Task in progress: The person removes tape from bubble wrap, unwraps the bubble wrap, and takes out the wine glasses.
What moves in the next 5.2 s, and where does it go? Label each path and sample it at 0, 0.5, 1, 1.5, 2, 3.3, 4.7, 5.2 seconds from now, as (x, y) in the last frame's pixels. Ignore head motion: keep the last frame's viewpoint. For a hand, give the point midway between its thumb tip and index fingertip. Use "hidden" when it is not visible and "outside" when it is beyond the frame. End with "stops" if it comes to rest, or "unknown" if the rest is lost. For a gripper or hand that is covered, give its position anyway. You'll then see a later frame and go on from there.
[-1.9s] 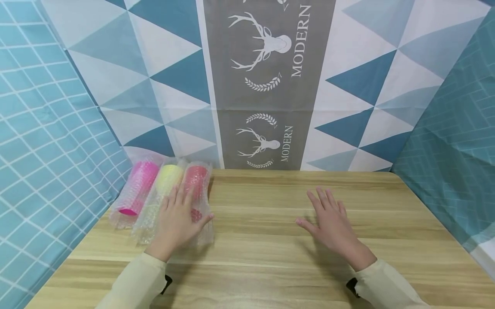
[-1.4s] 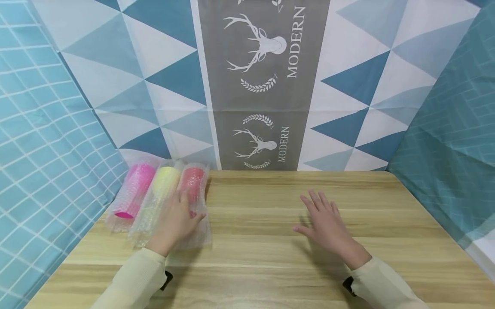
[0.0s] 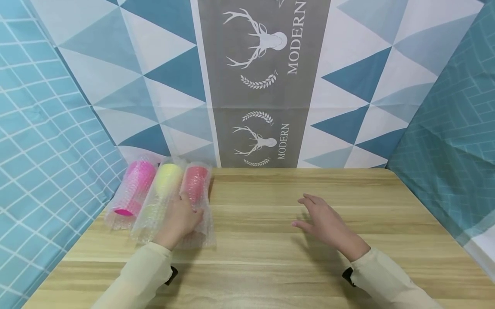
red wine glass: (193, 188) (208, 191) (223, 196) (237, 204) (248, 210) (255, 217) stops
bubble wrap sheet: (194, 203) (209, 208) (225, 214) (238, 222) (250, 231) (258, 237) stops
left hand: (185, 204) (200, 208) (218, 215) (230, 222) (243, 233) (243, 227) (249, 234) (249, 234)
right hand: (293, 213) (294, 213) (292, 214) (291, 214) (290, 214) (283, 204) (265, 199) (260, 198)

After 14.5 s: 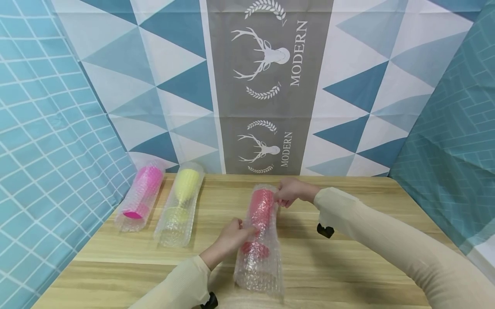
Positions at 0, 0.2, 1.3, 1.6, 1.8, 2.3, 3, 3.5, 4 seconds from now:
bubble wrap sheet: (260, 239) (260, 238) (257, 236) (257, 235) (259, 236) (261, 235) (265, 234) (269, 233) (269, 234)
clear tape strip: hidden hidden (270, 198) (271, 199) (273, 198) (280, 195) (293, 199) (301, 203) hidden
right hand: (274, 202) (272, 201) (270, 201) (270, 201) (271, 201) (280, 197) (292, 199) (301, 205) (305, 206)

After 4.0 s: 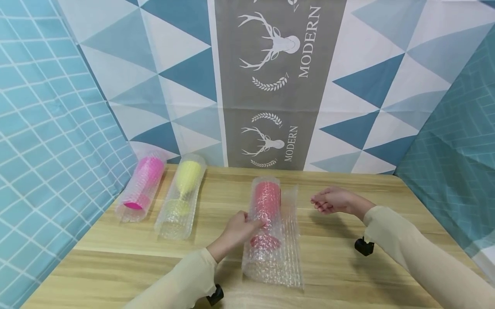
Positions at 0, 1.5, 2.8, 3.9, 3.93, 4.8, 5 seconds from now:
bubble wrap sheet: (272, 231) (273, 232) (260, 233) (250, 234) stops
left hand: (253, 222) (256, 214) (224, 223) (213, 243) (213, 243) (216, 235) (216, 236)
right hand: (309, 203) (286, 239) stops

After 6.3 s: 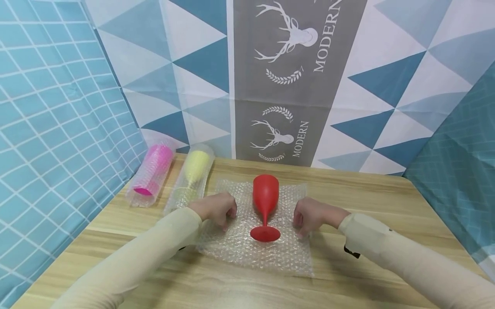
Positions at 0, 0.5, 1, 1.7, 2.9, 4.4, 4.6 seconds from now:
right hand: (295, 235) (293, 218) (290, 204) (278, 186) (264, 183) stops

